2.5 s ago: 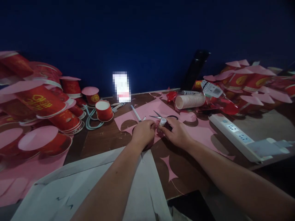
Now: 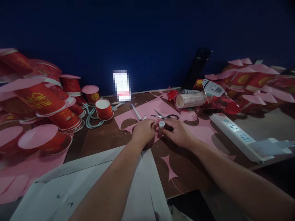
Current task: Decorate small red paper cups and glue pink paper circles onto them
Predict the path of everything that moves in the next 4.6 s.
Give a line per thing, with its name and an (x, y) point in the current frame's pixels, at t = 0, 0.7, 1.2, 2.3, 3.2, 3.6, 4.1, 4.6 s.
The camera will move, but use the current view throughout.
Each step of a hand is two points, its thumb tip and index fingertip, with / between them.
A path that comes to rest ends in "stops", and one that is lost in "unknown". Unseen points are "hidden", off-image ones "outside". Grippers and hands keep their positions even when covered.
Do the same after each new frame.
white glue stick: (161, 125) (162, 125) (164, 124) (184, 114) (187, 111) stops
pink paper circle: (156, 130) (157, 129) (157, 129) (155, 121) (164, 113) stops
left hand: (154, 124)/(155, 129) (155, 124)/(154, 129) (154, 124)/(154, 130) (155, 121)/(155, 125) (157, 119)/(155, 122) (164, 122)/(162, 127) (164, 122)/(163, 126) (163, 120)/(163, 125)
right hand: (161, 129)/(160, 129) (160, 128)/(160, 127) (162, 127)/(162, 126) (190, 106)/(192, 105) (172, 116)/(174, 124) (171, 116)/(171, 125) (170, 117)/(170, 126) (168, 118)/(169, 125)

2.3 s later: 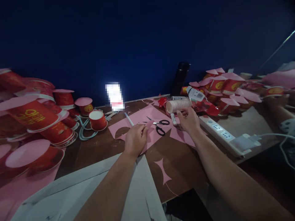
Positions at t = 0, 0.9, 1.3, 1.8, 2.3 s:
pink paper circle: (147, 127) (154, 119) stops
left hand: (147, 127)/(147, 131) (148, 125)/(147, 129) (155, 127)/(154, 132) (155, 128)/(154, 132) (153, 126)/(155, 131)
right hand: (177, 111)/(180, 111) (161, 122)/(164, 129) (160, 122)/(162, 130) stops

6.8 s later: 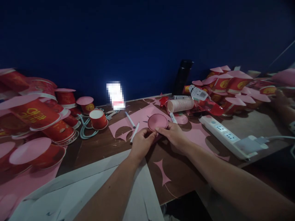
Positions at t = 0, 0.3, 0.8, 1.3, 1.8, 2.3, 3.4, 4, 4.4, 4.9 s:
pink paper circle: (158, 122) (159, 124) (157, 129) (155, 133) (152, 132) (154, 133) (162, 119) (159, 124) (159, 129) (159, 129)
small red paper cup: (98, 120) (98, 120) (98, 120) (98, 120) (98, 120) (96, 118) (146, 128) stops
left hand: (157, 131)/(155, 134) (152, 131)/(154, 132) (144, 129)/(149, 124) (143, 124)/(145, 128) (146, 127)/(145, 133) (110, 115)/(82, 107) (152, 132)/(144, 119) (149, 128)/(141, 120) (150, 130)/(142, 121) (151, 131)/(144, 121)
right hand: (157, 129)/(157, 131) (158, 127)/(155, 127) (163, 120)/(159, 123) (158, 128)/(155, 123) (156, 129)/(155, 124) (157, 128)/(156, 124) (169, 116)/(169, 117) (164, 120)/(165, 118) (182, 110)/(182, 109) (172, 117)/(174, 120)

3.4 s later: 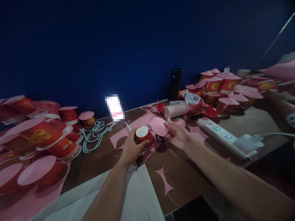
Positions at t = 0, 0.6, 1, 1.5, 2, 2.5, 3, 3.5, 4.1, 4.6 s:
white glue stick: (169, 121) (169, 121) (169, 121) (171, 122) (161, 117) (159, 124) (155, 124) (154, 123) (157, 118) (154, 121)
pink paper circle: (159, 126) (157, 131) (158, 136) stops
right hand: (164, 123)/(165, 123) (161, 127)/(162, 124) (177, 115)/(178, 115) (169, 123)/(171, 125) (158, 121)/(159, 117) (157, 129)/(155, 122) (155, 129)/(153, 125) (154, 128)/(153, 126) (157, 118)/(156, 120) (154, 122)/(151, 120)

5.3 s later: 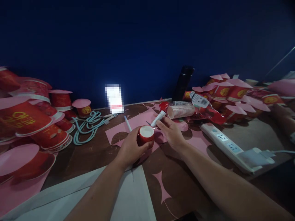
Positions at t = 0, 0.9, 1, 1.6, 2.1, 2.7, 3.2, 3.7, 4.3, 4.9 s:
left hand: (150, 142)/(148, 128) (152, 142)/(146, 127) (151, 142)/(145, 126) (153, 143)/(144, 127) (149, 141)/(143, 124) (152, 142)/(144, 128) (151, 143)/(145, 127) (151, 143)/(143, 128) (152, 143)/(146, 129) (153, 145)/(141, 122)

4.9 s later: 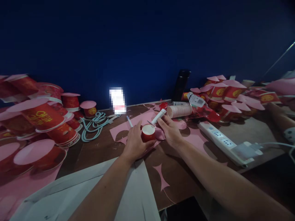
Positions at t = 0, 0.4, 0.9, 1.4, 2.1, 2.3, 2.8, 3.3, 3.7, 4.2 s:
left hand: (153, 141)/(142, 120) (153, 140)/(144, 121) (155, 142)/(143, 122) (154, 140)/(146, 128) (154, 139)/(140, 120) stops

